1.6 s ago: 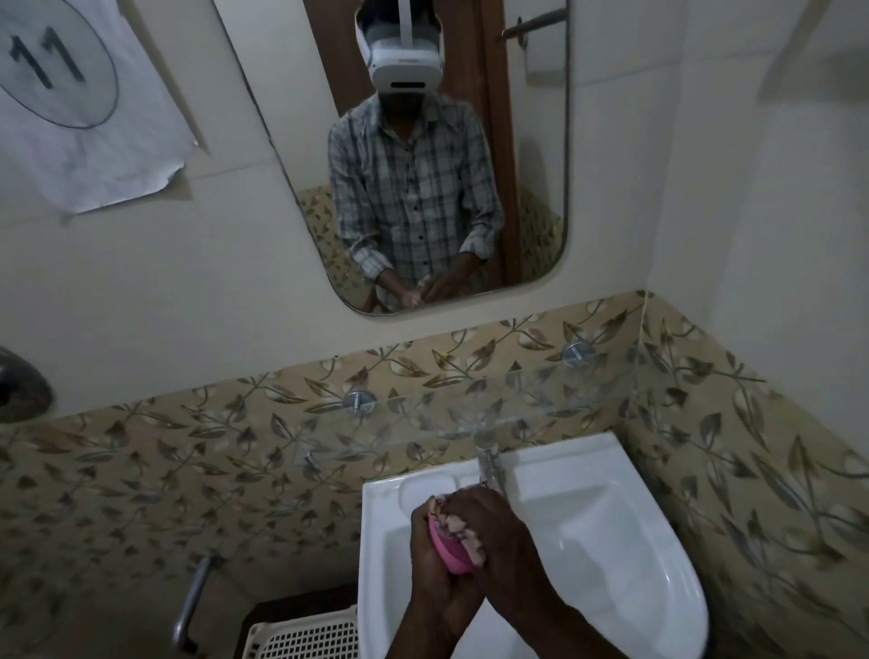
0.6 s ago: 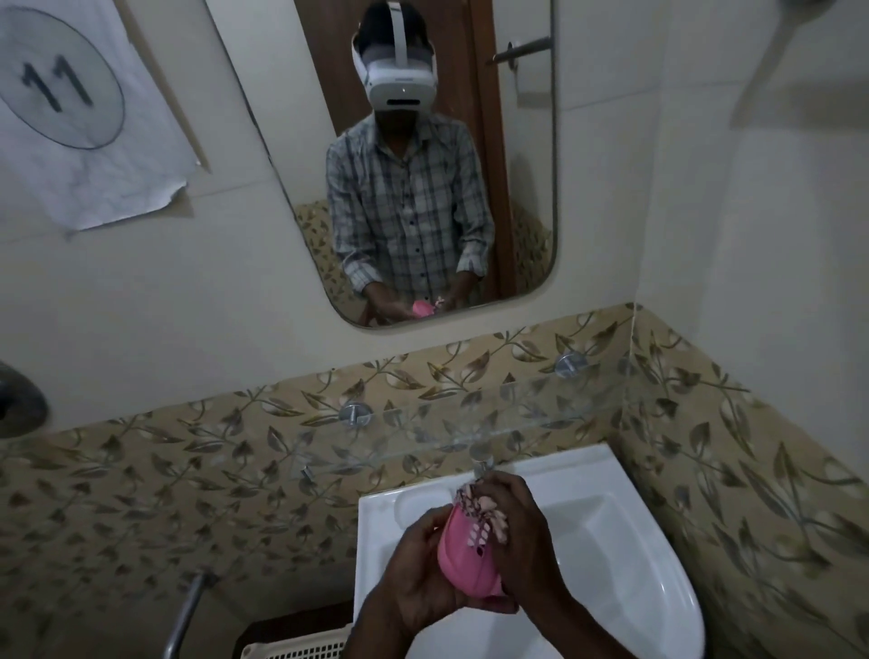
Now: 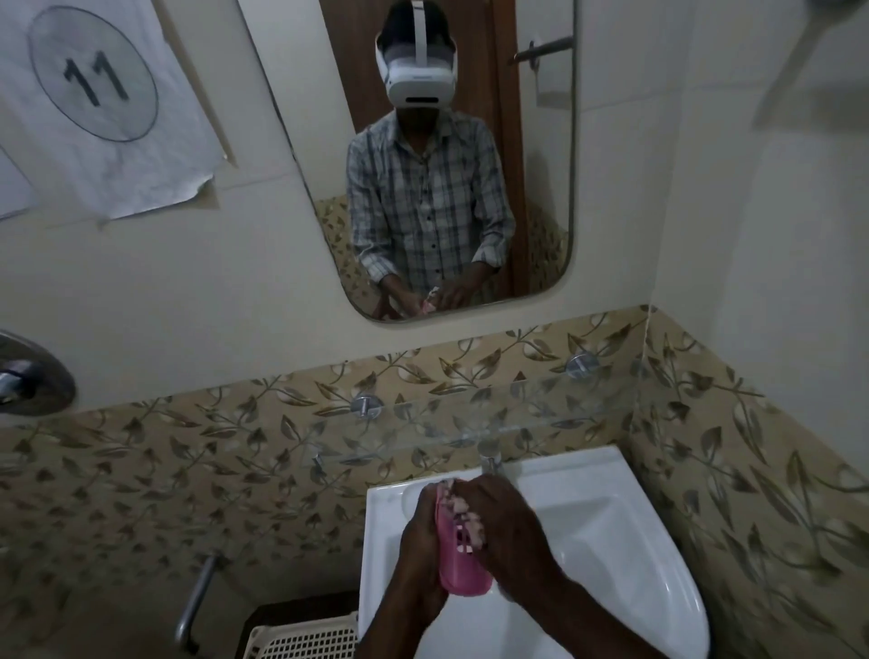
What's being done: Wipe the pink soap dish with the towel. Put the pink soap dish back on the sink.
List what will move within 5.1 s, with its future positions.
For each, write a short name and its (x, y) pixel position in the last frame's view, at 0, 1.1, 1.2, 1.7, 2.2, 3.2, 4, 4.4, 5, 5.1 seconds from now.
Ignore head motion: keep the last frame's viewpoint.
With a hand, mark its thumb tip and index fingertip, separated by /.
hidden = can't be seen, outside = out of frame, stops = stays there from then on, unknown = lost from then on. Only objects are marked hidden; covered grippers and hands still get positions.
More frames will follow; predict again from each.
pink soap dish: (462, 546) (443, 511) (449, 523) (442, 517) (434, 519) (437, 541) (483, 511) (565, 472) (558, 478) (560, 471)
checkered towel: (464, 519) (477, 567) (486, 539) (473, 563) (489, 536) (461, 579) (509, 542) (622, 526) (642, 548) (634, 537)
left hand: (440, 490)/(477, 498) (412, 478)/(444, 480) (420, 485)/(453, 490) (415, 481)/(457, 497) (401, 479)/(436, 489) (404, 499)/(434, 516) (482, 487)/(495, 502) (561, 496)/(548, 437) (568, 497)/(557, 447) (562, 480)/(557, 448)
right hand: (467, 524)/(456, 493) (463, 530)/(466, 531) (471, 502)/(472, 512) (471, 555)/(453, 557) (473, 509)/(470, 507) (482, 571)/(443, 560) (505, 530)/(500, 513) (620, 521)/(637, 513) (636, 537)/(643, 527) (629, 530)/(634, 520)

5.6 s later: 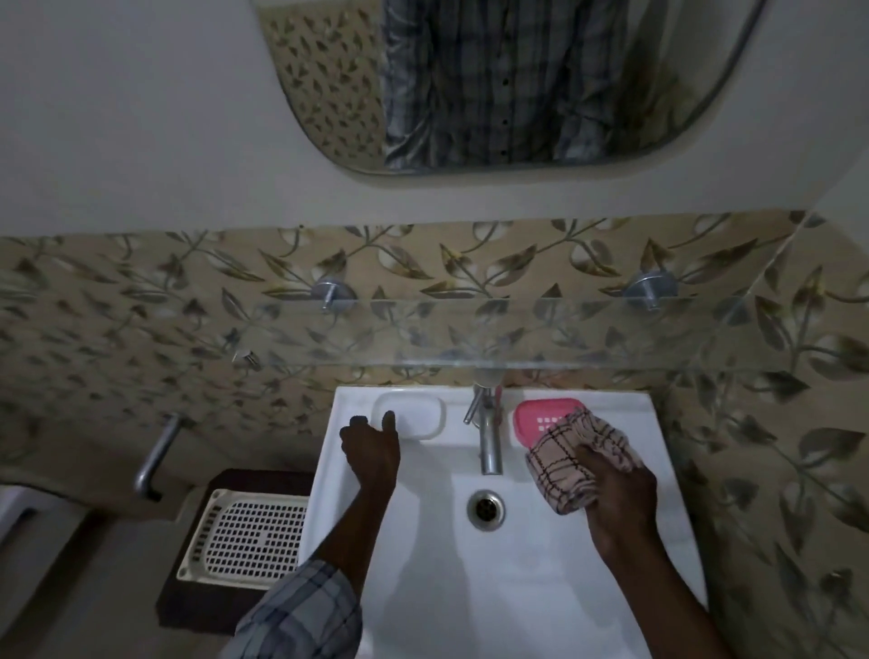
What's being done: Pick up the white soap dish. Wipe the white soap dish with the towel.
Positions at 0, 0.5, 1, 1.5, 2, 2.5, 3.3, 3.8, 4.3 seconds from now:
white soap dish: (410, 416) (412, 442) (425, 462) (420, 463) (435, 479) (457, 492) (461, 478) (438, 478) (422, 502)
checkered towel: (577, 459) (566, 512) (566, 533) (561, 533) (529, 523) (493, 522) (491, 497) (456, 514) (450, 508)
left hand: (390, 416)/(367, 427) (396, 456)/(388, 457) (398, 466)/(386, 464) (383, 487)/(399, 465) (407, 478)/(409, 433) (470, 535)/(469, 452) (471, 482)/(456, 441) (410, 432)/(460, 462) (431, 441)/(477, 488)
right hand: (571, 453)/(585, 433) (560, 507)/(572, 484) (560, 525)/(575, 503) (557, 528)/(571, 505) (518, 508)/(525, 483) (482, 497)/(489, 484) (484, 487)/(483, 469) (456, 523)/(439, 494) (460, 529)/(438, 512)

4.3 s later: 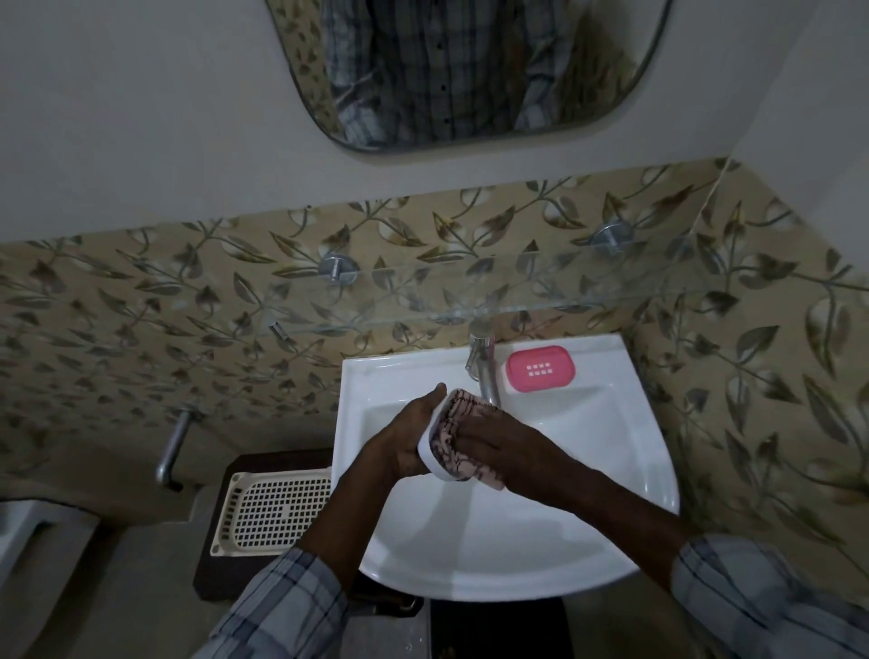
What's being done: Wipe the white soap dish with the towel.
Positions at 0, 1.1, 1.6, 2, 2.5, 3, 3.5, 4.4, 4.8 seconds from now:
white soap dish: (439, 438) (450, 411) (445, 406) (448, 396) (436, 413) (455, 422) (447, 418) (469, 433) (460, 407)
checkered towel: (464, 435) (482, 427) (457, 433) (476, 427) (483, 398) (472, 397) (470, 396) (488, 390) (490, 427)
left hand: (441, 386)/(485, 418) (449, 401)/(440, 366) (435, 356)/(478, 400) (433, 371)/(463, 370) (433, 383)/(445, 379) (458, 408)/(464, 414) (448, 403)/(456, 406) (451, 420)/(455, 425) (433, 410)/(455, 414)
right hand: (475, 450)/(455, 439) (460, 412)/(456, 405) (461, 450)/(445, 425) (459, 404)/(455, 401) (491, 377)/(482, 365) (470, 419)/(480, 381) (474, 412)/(472, 372) (498, 411)/(494, 397) (472, 448)/(476, 441)

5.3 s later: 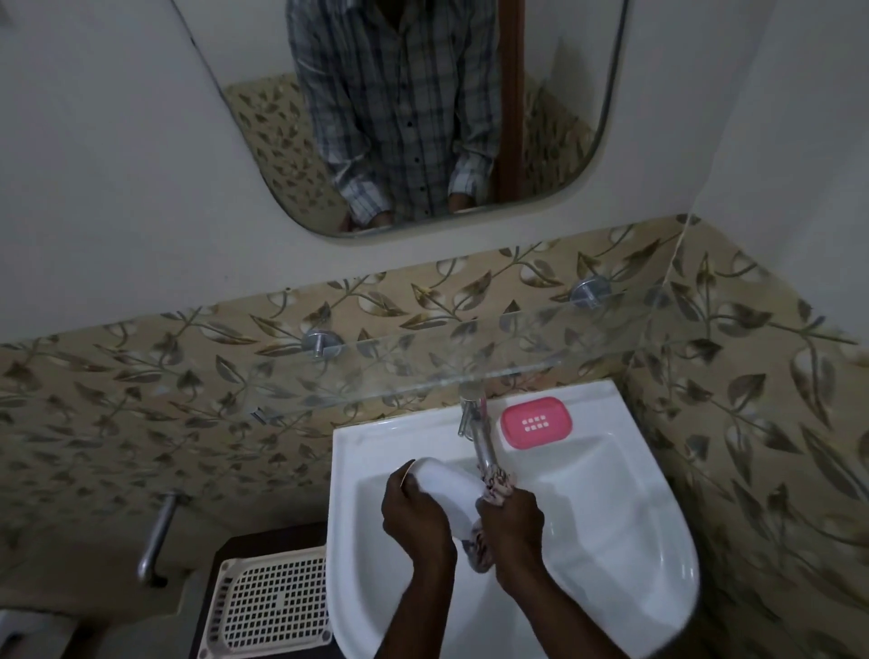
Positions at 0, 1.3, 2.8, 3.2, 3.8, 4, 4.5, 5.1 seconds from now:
white soap dish: (447, 492) (421, 498) (415, 521) (429, 489) (429, 487) (436, 455) (365, 469) (398, 466)
checkered towel: (490, 510) (457, 535) (449, 544) (453, 501) (461, 486) (512, 455) (436, 510) (402, 431)
left hand: (406, 485)/(413, 465) (396, 465)/(412, 453) (427, 489)/(443, 491) (426, 466)/(430, 438) (433, 462)/(452, 462) (441, 427)/(446, 422) (352, 449)/(380, 441) (391, 443)/(410, 438)
right hand: (483, 502)/(484, 507) (438, 493)/(440, 503) (464, 537)/(437, 514) (446, 495)/(435, 481) (476, 497)/(451, 484) (510, 451)/(505, 435) (450, 515)/(439, 507) (518, 466)/(522, 478)

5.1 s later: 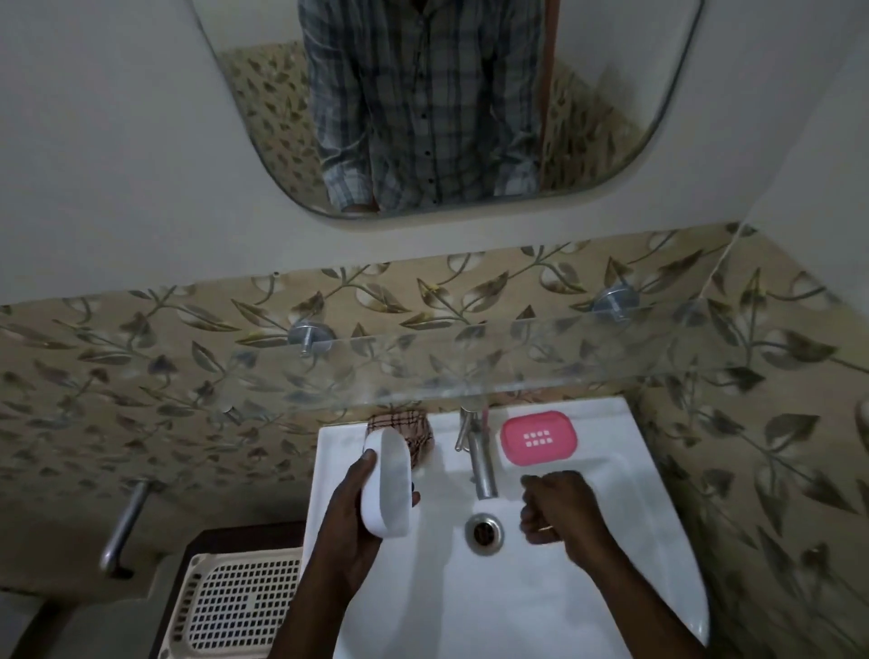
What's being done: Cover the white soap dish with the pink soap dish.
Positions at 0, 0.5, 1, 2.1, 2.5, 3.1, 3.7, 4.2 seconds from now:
pink soap dish: (539, 438) (535, 437) (556, 460) (472, 495) (473, 488) (477, 520) (487, 540) (477, 428)
white soap dish: (387, 482) (417, 498) (430, 482) (449, 487) (450, 481) (475, 463) (471, 480) (474, 382)
left hand: (381, 457)/(402, 450) (418, 475)/(437, 470) (437, 463)/(447, 456) (463, 474)/(461, 440) (464, 463)/(474, 445) (471, 474)/(473, 485) (439, 452)/(446, 459) (427, 392)/(434, 412)
right hand: (519, 488)/(523, 501) (552, 465)/(542, 403) (564, 492)/(587, 393) (469, 487)/(464, 447) (463, 474)/(467, 438) (485, 447)/(472, 455) (475, 466)/(473, 472) (518, 379)/(520, 381)

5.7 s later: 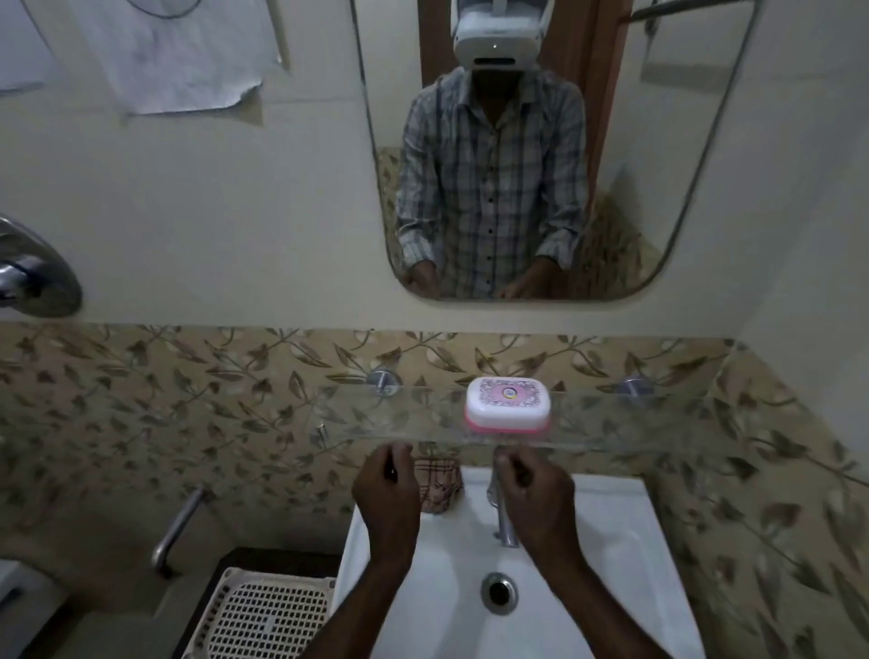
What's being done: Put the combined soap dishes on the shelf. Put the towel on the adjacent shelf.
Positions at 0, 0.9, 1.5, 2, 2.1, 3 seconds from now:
checkered towel: (437, 482) (424, 487) (342, 518) (252, 535) (236, 538) (223, 611)
left hand: (397, 447)/(410, 462) (431, 494)/(441, 483) (363, 509)/(383, 511) (287, 528)/(297, 533) (261, 531)/(282, 534) (218, 614)/(216, 605)
right hand: (506, 459)/(509, 473) (458, 485)/(437, 486) (383, 497)/(375, 504) (311, 522)/(302, 535) (303, 524)/(291, 531) (295, 624)/(299, 610)

